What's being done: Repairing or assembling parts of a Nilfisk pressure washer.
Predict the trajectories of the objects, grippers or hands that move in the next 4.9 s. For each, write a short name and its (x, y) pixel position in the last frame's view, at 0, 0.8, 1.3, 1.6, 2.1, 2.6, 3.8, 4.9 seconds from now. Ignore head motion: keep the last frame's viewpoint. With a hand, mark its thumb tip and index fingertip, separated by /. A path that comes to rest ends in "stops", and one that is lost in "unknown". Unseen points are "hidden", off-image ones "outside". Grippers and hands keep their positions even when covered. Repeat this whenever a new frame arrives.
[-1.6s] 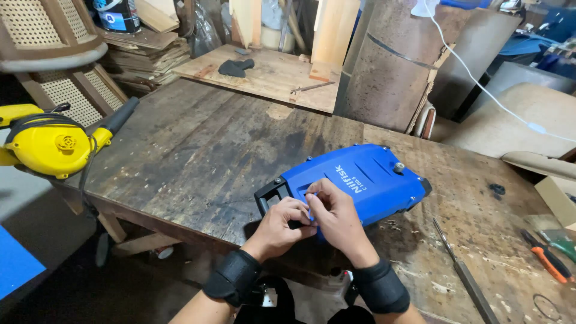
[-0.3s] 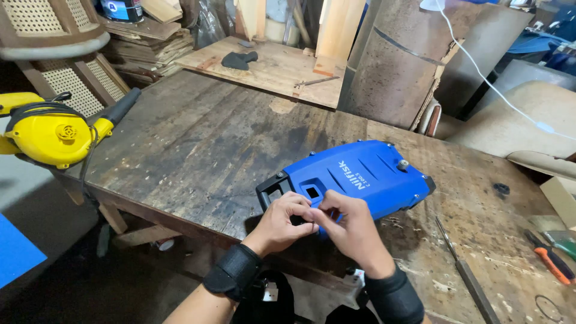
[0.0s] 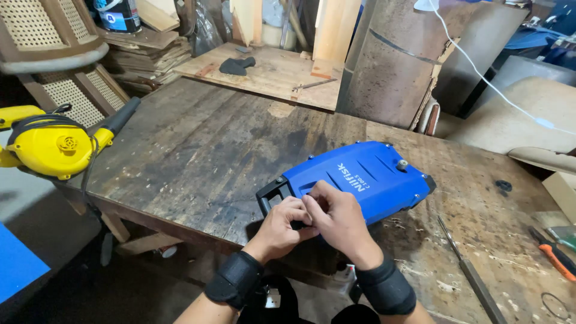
right hand: (307, 198)/(315, 205) (308, 208)/(324, 220) (317, 223)/(316, 217) (309, 202)/(325, 215) (319, 219)/(312, 206) (313, 212)/(333, 225) (316, 229)/(314, 221) (311, 228)/(307, 226)

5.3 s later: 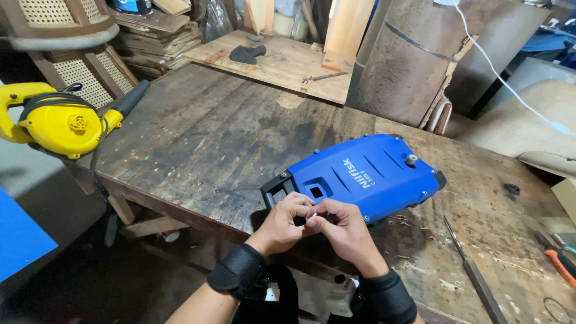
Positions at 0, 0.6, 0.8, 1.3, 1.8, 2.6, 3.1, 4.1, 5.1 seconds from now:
small silver hex key: (312, 216) (316, 213) (315, 213) (317, 209) (362, 218) (443, 232) (463, 244) (462, 247) (391, 229)
left hand: (322, 227)/(306, 224) (321, 228)/(314, 221) (323, 230)/(315, 220) (324, 229)/(318, 221) (327, 238)/(321, 221) (285, 184)/(294, 164) (375, 219)/(390, 181) (388, 241)/(402, 200) (371, 223)/(373, 217)
right hand: (311, 220)/(310, 220) (312, 216)/(312, 215) (311, 215)/(312, 215) (315, 212)/(315, 213) (372, 210)/(366, 216) (463, 237)/(449, 235) (477, 245)/(462, 243) (475, 248)/(459, 249) (399, 237)/(395, 228)

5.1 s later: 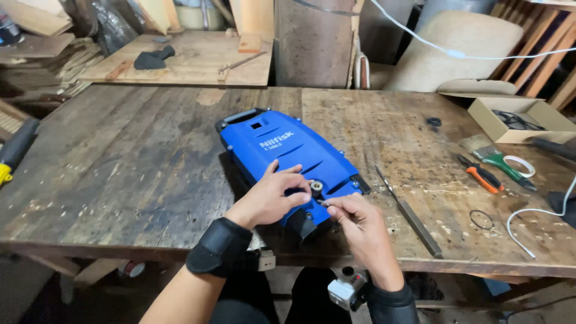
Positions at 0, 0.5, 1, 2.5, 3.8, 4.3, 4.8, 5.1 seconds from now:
small silver hex key: (322, 203) (312, 205) (313, 209) (311, 211) (330, 212) (328, 212) (321, 211) (327, 207)
left hand: (306, 203)/(308, 196) (305, 211)/(308, 207) (304, 212)/(307, 209) (308, 221)/(306, 212) (311, 218)/(308, 213) stops
right hand: (330, 209)/(326, 201) (317, 207)/(318, 206) (317, 208)/(318, 209) (315, 210)/(317, 210) (352, 221)/(349, 212) (349, 221)/(344, 213) (345, 220)/(340, 211) (346, 209)/(342, 202)

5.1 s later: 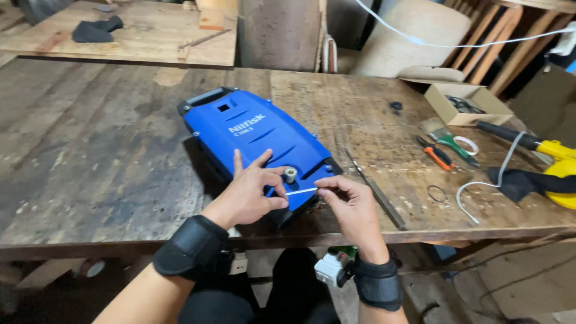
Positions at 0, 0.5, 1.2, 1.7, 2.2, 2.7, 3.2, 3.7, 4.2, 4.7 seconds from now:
small silver hex key: (301, 192) (292, 183) (285, 182) (294, 180) (307, 178) (301, 190) (291, 188) (287, 183) (288, 179) (289, 177)
left hand: (283, 206)/(279, 202) (285, 207)/(278, 204) (284, 206)/(277, 201) (285, 207)/(279, 204) (285, 207)/(285, 203) (280, 204)/(283, 190) (289, 197)/(289, 185) (289, 197)/(286, 191) (287, 192)/(285, 189) (287, 190)/(284, 189)
right hand: (320, 192)/(316, 186) (306, 186)/(305, 167) (286, 204)/(286, 173) (302, 200)/(288, 178) (316, 185)/(313, 176) (293, 195)/(290, 190) (286, 194)/(292, 195) (288, 195)/(296, 196) (296, 195)/(292, 188) (300, 193)/(295, 185)

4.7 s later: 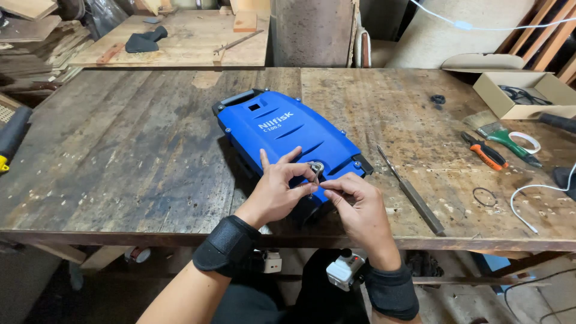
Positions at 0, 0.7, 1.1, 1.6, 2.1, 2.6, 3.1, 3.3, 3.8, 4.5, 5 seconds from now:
left hand: (314, 190)/(312, 188) (314, 198)/(311, 193) (315, 198)/(310, 193) (313, 203)/(315, 192) (318, 199)/(323, 192) (315, 202)/(321, 193) (319, 202)/(316, 198) stops
right hand: (327, 193)/(322, 185) (318, 193)/(320, 164) (320, 189)/(322, 167) (320, 189)/(317, 183) (331, 189)/(316, 180) (328, 190)/(301, 175) (319, 196)/(318, 174) (315, 191)/(332, 188) (316, 186)/(340, 193) (326, 194)/(336, 190) (344, 185)/(339, 183)

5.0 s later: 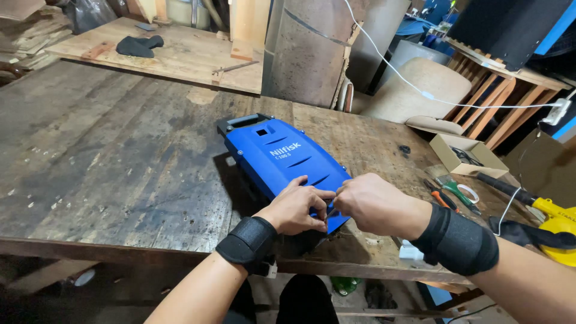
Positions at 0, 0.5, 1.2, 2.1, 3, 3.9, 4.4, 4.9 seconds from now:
right hand: (351, 216)/(346, 215) (335, 213)/(348, 209) (328, 206)/(346, 219) (327, 218)/(325, 211) (329, 209)/(344, 220) (345, 214)/(332, 203) (330, 211)/(340, 200) (332, 206)/(349, 207)

